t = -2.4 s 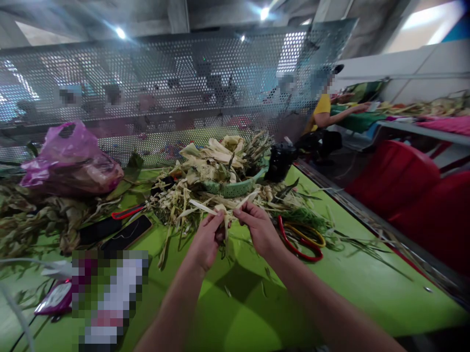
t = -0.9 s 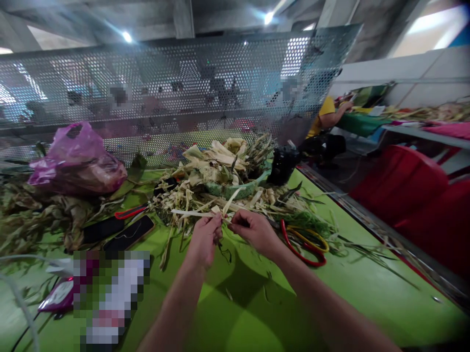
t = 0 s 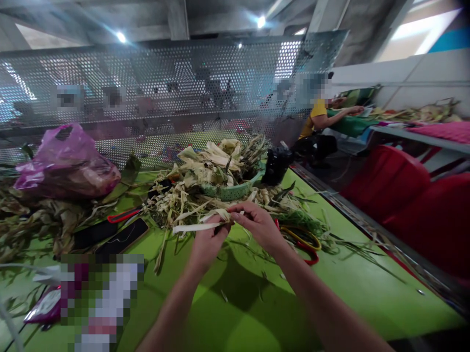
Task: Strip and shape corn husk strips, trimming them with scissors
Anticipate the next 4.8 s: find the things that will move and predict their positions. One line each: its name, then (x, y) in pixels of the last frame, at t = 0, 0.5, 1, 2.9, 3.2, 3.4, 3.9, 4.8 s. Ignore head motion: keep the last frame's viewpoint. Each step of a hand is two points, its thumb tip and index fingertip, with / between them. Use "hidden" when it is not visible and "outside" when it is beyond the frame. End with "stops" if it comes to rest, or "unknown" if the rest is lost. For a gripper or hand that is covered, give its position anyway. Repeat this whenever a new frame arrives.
left hand: (231, 224)/(236, 222) (240, 231)/(242, 236) (213, 211)/(219, 219) (223, 220)/(223, 224) unknown
right hand: (232, 213)/(230, 215) (229, 219)/(233, 221) (224, 220)/(226, 217) (223, 227)/(219, 219) (221, 243)/(215, 244) (228, 225)/(225, 223) (230, 221)/(224, 218) (230, 216)/(233, 219)

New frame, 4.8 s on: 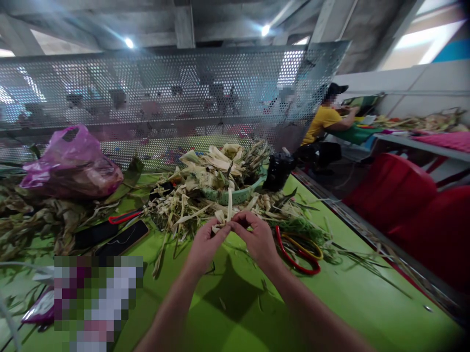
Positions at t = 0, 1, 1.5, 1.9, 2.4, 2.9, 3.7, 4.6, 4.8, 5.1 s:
woven corn husk strips: (225, 221) (218, 220) (227, 227) (227, 229) (225, 229) (219, 227) (221, 233) (205, 219) (205, 220) (210, 220)
left hand: (232, 227)/(233, 221) (217, 221)/(217, 228) (226, 234)/(229, 238) (235, 235)/(238, 236) (231, 235)/(232, 239) (225, 237)/(224, 240) (225, 243)/(225, 248) (207, 214)/(208, 215) (207, 214)/(208, 214) (213, 218)/(214, 215)
right hand: (230, 222)/(233, 225) (236, 218)/(235, 214) (229, 226)/(231, 226) (230, 222)/(230, 222) (233, 218)/(230, 220) (229, 227)/(226, 227) (230, 234)/(221, 234) (214, 248)/(205, 248) (218, 241)/(213, 238) (219, 236)/(215, 235)

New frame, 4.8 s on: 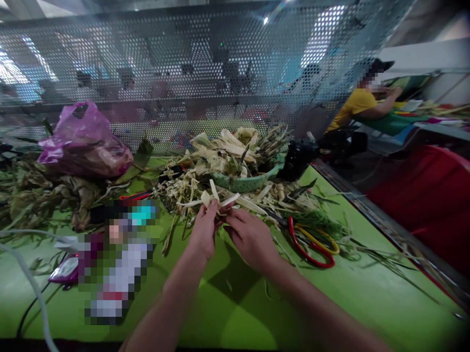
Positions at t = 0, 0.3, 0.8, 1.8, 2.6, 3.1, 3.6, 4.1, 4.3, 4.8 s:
woven corn husk strips: (216, 205) (221, 205) (206, 200) (229, 210) (241, 219) (238, 222) (251, 231) (238, 211) (238, 211) (234, 209)
left hand: (218, 200)/(219, 199) (225, 204)/(224, 201) (209, 196)/(212, 203) (228, 203)/(229, 209) (244, 229)/(242, 231) (250, 231)/(250, 235) (258, 243)/(253, 251) (234, 210)/(240, 219) (237, 212)/(240, 218) (233, 208)/(239, 208)
right hand: (229, 227)/(223, 224) (229, 222)/(225, 220) (230, 249)/(226, 251) (243, 212)/(243, 208) (248, 207)/(253, 196) (240, 215)/(241, 217) (245, 210)/(247, 212) (250, 204)/(250, 205) (243, 209)/(240, 209) (243, 211)/(245, 214)

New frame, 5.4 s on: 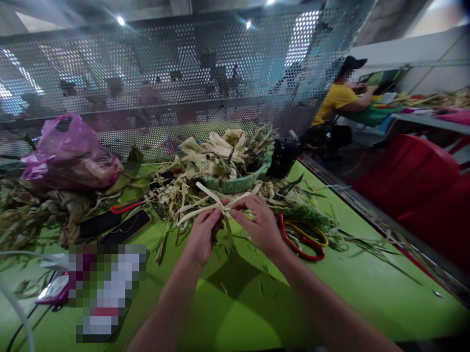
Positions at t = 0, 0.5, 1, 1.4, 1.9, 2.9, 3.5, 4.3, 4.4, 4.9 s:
woven corn husk strips: (223, 208) (221, 208) (218, 210) (223, 207) (224, 210) (222, 209) (225, 208) (226, 212) (222, 211) (233, 223)
left hand: (222, 209)/(225, 205) (224, 209)/(225, 204) (218, 208)/(219, 204) (221, 210)/(224, 206) (225, 210)/(225, 217) (222, 210)/(223, 214) (218, 210)/(224, 215) (222, 212)/(224, 218) (222, 211)/(223, 217) (239, 226)/(240, 229)
right hand: (232, 210)/(233, 208) (223, 216)/(227, 223) (220, 222)/(231, 230) (232, 207)/(229, 209) (232, 209)/(229, 208) (222, 219)/(225, 221) (231, 210)/(231, 214) (232, 209)/(234, 217) (234, 206)/(235, 218) (231, 213)/(234, 215)

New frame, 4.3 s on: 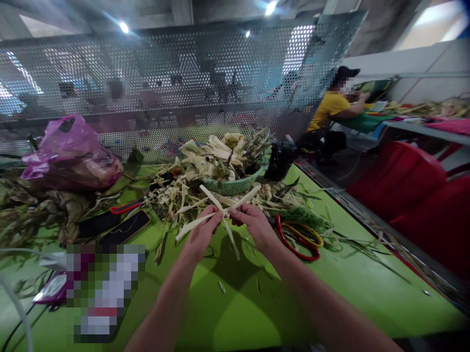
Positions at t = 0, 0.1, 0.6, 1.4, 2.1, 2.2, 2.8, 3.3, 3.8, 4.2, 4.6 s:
woven corn husk strips: (225, 212) (221, 212) (232, 223) (212, 208) (197, 242) (198, 241) (194, 240) (199, 240) (228, 218) (220, 213) (210, 208)
left hand: (222, 212)/(223, 218) (221, 211)/(222, 217) (237, 226)/(239, 229) (214, 211)/(213, 216) (200, 237)/(198, 241) (199, 237)/(198, 240) (198, 239)/(197, 240) (202, 243)/(204, 243) (231, 223)/(231, 228) (222, 214)/(226, 218) (212, 208)/(216, 213)
right hand: (231, 209)/(233, 217) (233, 206)/(234, 218) (230, 213)/(233, 215) (235, 207)/(233, 208) (267, 238)/(261, 232) (265, 235)/(259, 230) (265, 234)/(259, 227) (258, 241)/(255, 233) (238, 216)/(234, 217) (225, 206)/(227, 210) (221, 214)/(223, 221)

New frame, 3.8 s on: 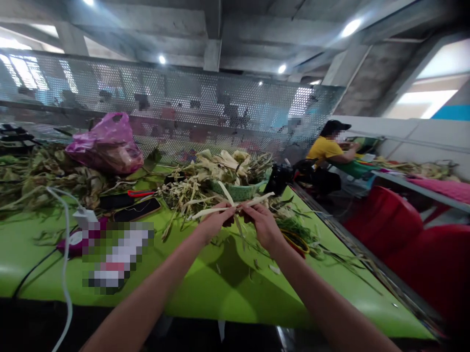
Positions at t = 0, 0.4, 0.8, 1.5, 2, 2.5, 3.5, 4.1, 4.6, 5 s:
woven corn husk strips: (234, 206) (227, 205) (220, 200) (217, 202) (218, 201) (220, 205) (222, 207) (223, 206) (224, 209) (226, 211)
left hand: (238, 208)/(235, 215) (229, 204)/(231, 209) (221, 198)/(223, 205) unknown
right hand: (243, 205)/(239, 208) (232, 199)/(232, 205) (228, 205)/(228, 212) (224, 214)/(219, 206) (232, 205)/(231, 205) (230, 211)/(225, 207) (228, 209)/(229, 210) (231, 205)/(230, 209) (229, 209)/(227, 209) (227, 211)/(232, 209)

